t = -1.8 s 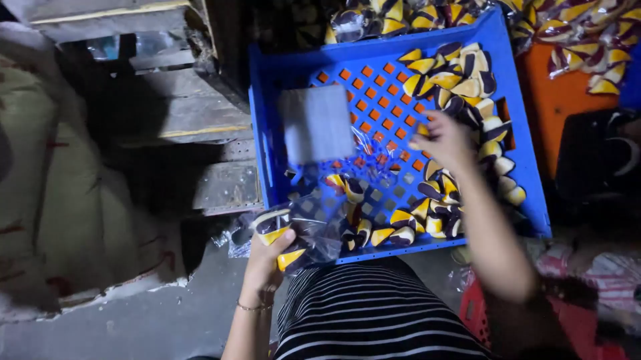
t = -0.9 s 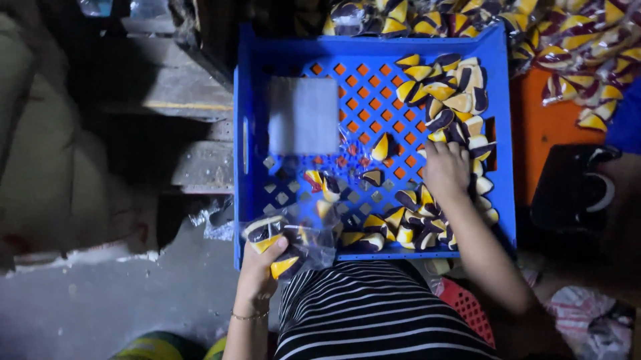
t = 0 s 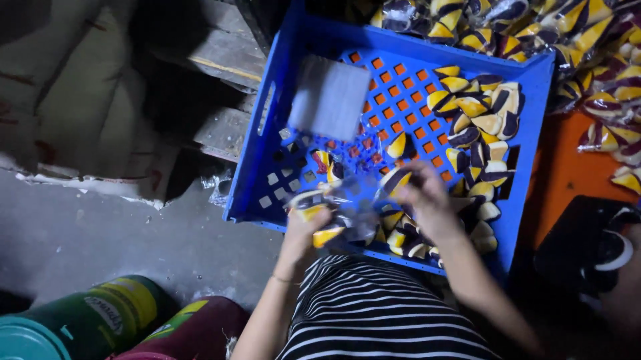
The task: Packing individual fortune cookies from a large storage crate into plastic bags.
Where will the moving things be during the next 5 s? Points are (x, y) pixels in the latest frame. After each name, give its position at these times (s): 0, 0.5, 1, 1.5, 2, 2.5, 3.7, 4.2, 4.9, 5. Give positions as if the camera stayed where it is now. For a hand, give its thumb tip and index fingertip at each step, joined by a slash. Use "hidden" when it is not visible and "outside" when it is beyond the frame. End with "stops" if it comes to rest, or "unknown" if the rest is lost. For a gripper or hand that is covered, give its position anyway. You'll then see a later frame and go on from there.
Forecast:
clear plastic cookie bag: (334, 215) (386, 174) (565, 193) (550, 176) (550, 176) hidden hidden hidden hidden hidden
clear plastic cookie bag: hidden hidden (325, 97) (331, 107) (338, 203) (328, 206) (348, 215) (297, 188) (361, 198) (351, 213)
yellow and purple cookie: (401, 146) (401, 146) (401, 146) (401, 146) (401, 146) (401, 146) (389, 76) (416, 149) (342, 205) (333, 225)
left hand: (333, 208)/(322, 192) (372, 164)/(380, 160) (317, 120)/(315, 125) (333, 118)/(333, 115) (318, 211)/(325, 216) (295, 199)/(307, 192) (320, 206)/(336, 196) (261, 176)/(287, 167) (350, 177)/(350, 183) (347, 195)/(342, 198)
right hand: (395, 189)/(401, 169) (454, 198)/(523, 190) (592, 211)/(603, 204) (340, 140)/(360, 109) (347, 171)/(347, 173) (436, 160)/(455, 144) (383, 78)/(388, 60) (412, 156)/(409, 132) (355, 217)/(358, 205) (346, 227)/(339, 216)

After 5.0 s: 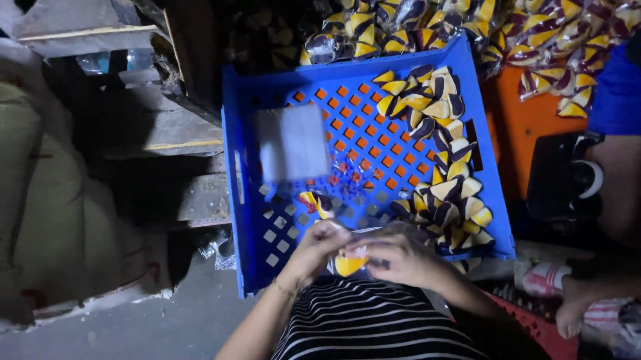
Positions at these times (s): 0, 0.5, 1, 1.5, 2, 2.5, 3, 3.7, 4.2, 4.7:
clear plastic cookie bag: (363, 250) (319, 290) (292, 304) (275, 278) (279, 264) (283, 247) (292, 234) (273, 286) (291, 287) (286, 253)
yellow and purple cookie: (350, 263) (314, 305) (293, 330) (271, 308) (259, 289) (264, 278) (288, 265) (283, 312) (297, 314) (284, 279)
yellow and purple cookie: hidden hidden hidden (394, 172) (394, 172) (370, 194) (373, 194) (246, 308) (261, 308) (250, 258)
left hand: (352, 234)/(348, 237) (310, 284)/(311, 277) (279, 313)/(277, 310) (261, 287)/(264, 284) (258, 263)/(256, 265) (264, 254)/(262, 255) (281, 239)/(285, 238) (271, 293)/(251, 281) (283, 289)/(274, 271) (276, 260)/(277, 243)
right hand: (363, 265)/(353, 259) (346, 275)/(332, 266) (356, 166)/(387, 168) (351, 208)/(340, 206) (371, 212)/(352, 208) (358, 200)/(377, 168) (367, 207)/(373, 180) (358, 261)/(339, 246) (363, 240)/(367, 218) (375, 195)/(379, 173)

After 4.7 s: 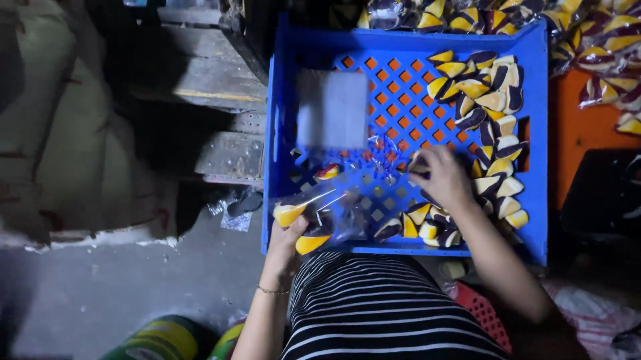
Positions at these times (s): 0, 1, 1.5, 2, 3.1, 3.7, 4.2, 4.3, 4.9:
clear plastic cookie bag: (320, 215) (495, 154) hidden hidden hidden hidden hidden hidden hidden
clear plastic cookie bag: hidden hidden (385, 131) (422, 271) (360, 229) (406, 214) (457, 206) (491, 220) (505, 231)
yellow and purple cookie: (311, 241) (489, 182) hidden hidden hidden hidden hidden hidden hidden
yellow and purple cookie: (289, 212) (478, 155) hidden hidden hidden hidden hidden hidden hidden
yellow and purple cookie: hidden hidden hidden hidden (384, 191) (416, 205) (449, 219) (468, 241) (518, 257)
left hand: (312, 219)/(311, 204) (396, 150)/(374, 119) (379, 155)/(384, 156) (396, 273)/(400, 268) (335, 221)/(343, 210) (393, 233)/(397, 232) (442, 180)/(441, 184) (478, 215)/(462, 208) (509, 245)/(500, 244)
right hand: (410, 177)/(420, 154) (544, 162)/(541, 162) (549, 151)/(601, 134) (450, 222)/(463, 246) (379, 202)/(381, 192) (385, 207)/(383, 190) (466, 224)/(462, 211) (489, 245)/(481, 221) (537, 247)/(523, 239)

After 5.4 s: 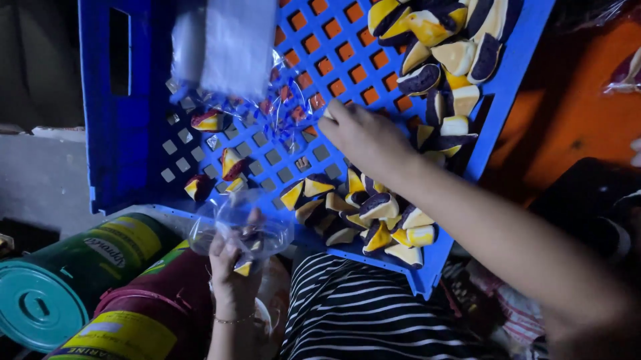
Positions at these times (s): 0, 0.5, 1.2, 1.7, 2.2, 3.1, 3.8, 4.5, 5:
clear plastic cookie bag: (240, 228) (256, 221) (260, 212) (190, 218) (251, 227) (229, 250) (133, 228) (60, 244) (114, 226)
yellow and purple cookie: (244, 266) (253, 257) (254, 245) (203, 249) (242, 262) (235, 268) (164, 238) (107, 252) (143, 237)
yellow and purple cookie: (293, 194) (293, 194) (299, 187) (164, 231) (212, 234) (213, 231) (142, 196) (101, 207) (135, 192)
yellow and purple cookie: hidden hidden hidden hidden (316, 133) (303, 129) hidden hidden hidden
yellow and purple cookie: hidden hidden hidden hidden hidden hidden (346, 138) (301, 145) (246, 168)
left hand: (235, 245)/(238, 208) (243, 233)/(251, 213) (248, 219)/(254, 196) (189, 214)/(188, 205) (239, 229)/(236, 212) (228, 242)/(230, 211) (161, 204)/(160, 176) (105, 216)/(110, 188) (138, 205)/(150, 174)
right hand: (360, 128)/(342, 132) (311, 154)/(327, 167) (316, 197)/(294, 176) (263, 199)/(243, 191) (369, 157)/(348, 152) (302, 143)/(298, 128) (348, 134)/(349, 112) (253, 197)/(246, 181) (260, 188)/(255, 168)

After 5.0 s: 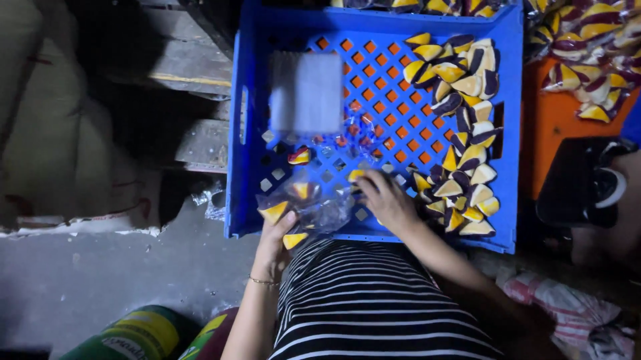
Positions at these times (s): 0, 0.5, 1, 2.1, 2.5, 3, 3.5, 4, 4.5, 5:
clear plastic cookie bag: (306, 212) (361, 212) (454, 191) (455, 96) stops
clear plastic cookie bag: hidden hidden hidden (323, 248) (290, 203) (286, 190) (333, 217) (355, 217) (325, 218) (331, 209)
yellow and purple cookie: (294, 240) (360, 234) (447, 218) hidden hidden hidden hidden hidden hidden hidden
yellow and purple cookie: (273, 211) (341, 205) (418, 179) hidden hidden hidden hidden hidden hidden hidden
yellow and purple cookie: (359, 176) (376, 205) hidden hidden hidden hidden hidden hidden hidden hidden
yellow and purple cookie: hidden hidden hidden hidden hidden hidden hidden (433, 132) (393, 172) (337, 190)
left hand: (297, 209)/(290, 191) (366, 211)/(351, 191) (453, 183)/(434, 169) (337, 213)/(351, 208) (272, 189)/(273, 181) (258, 172)/(264, 171) (298, 217)/(319, 204) (319, 220)/(336, 205) (293, 211)/(309, 200) (323, 199)/(340, 183)
right hand: (359, 197)/(358, 179) (372, 213)/(369, 178) (481, 213)/(534, 165) (362, 222)/(354, 214) (465, 217)/(479, 219) (426, 178)/(467, 167) (371, 123)/(371, 100) (427, 155)/(425, 139) (389, 174)/(389, 160) (342, 207)/(332, 192)

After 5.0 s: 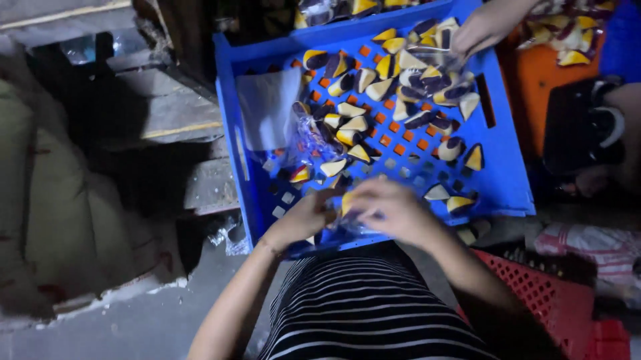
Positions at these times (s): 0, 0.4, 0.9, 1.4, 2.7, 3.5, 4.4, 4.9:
clear plastic cookie bag: (351, 222) (392, 228) (334, 217) (317, 240) (303, 228) (339, 225) (358, 196) (387, 173)
yellow and purple cookie: (351, 203) (363, 234) (335, 239) (327, 282) (302, 252) (338, 257) (362, 219) (378, 203)
yellow and purple cookie: hidden hidden hidden (390, 154) (280, 225) (307, 240) (338, 197) (345, 176)
yellow and purple cookie: hidden hidden hidden hidden hidden (390, 115) (361, 184) (369, 172)
left hand: (341, 215)/(351, 195) (386, 204)/(381, 199) (328, 214)/(328, 215) (308, 259)/(311, 254) (309, 224)/(302, 214) (330, 232)/(322, 210) (363, 194)/(345, 183) (379, 179)/(371, 165)
right hand: (360, 217)/(347, 206) (374, 246)/(373, 230) (399, 141)/(403, 131) (393, 159)/(383, 145) (318, 212)/(314, 201) (392, 116)/(382, 107) (367, 194)/(360, 171) (400, 167)/(426, 147)

